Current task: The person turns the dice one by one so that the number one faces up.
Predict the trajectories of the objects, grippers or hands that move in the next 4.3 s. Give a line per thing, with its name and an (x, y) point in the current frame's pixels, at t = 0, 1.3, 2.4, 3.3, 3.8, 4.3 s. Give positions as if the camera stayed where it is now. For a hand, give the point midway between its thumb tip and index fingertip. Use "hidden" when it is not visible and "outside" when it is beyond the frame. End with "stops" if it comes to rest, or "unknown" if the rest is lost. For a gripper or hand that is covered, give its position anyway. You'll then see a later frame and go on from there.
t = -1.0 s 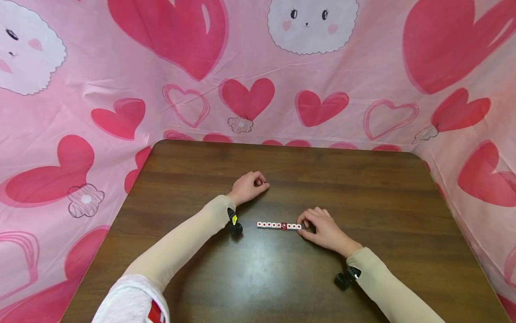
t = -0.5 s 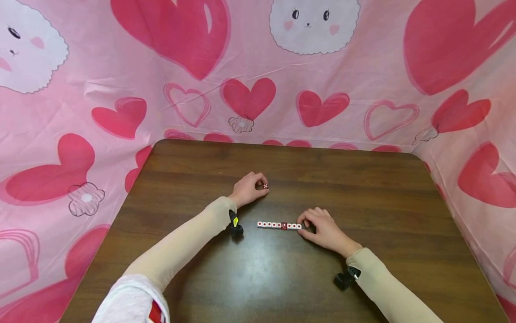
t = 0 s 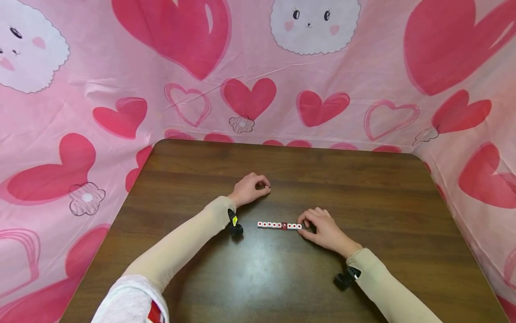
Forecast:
red die with white pips: (266, 187) (262, 192) (254, 207) (253, 221) stops
left hand: (270, 190) (264, 195) (255, 210) (254, 226) stops

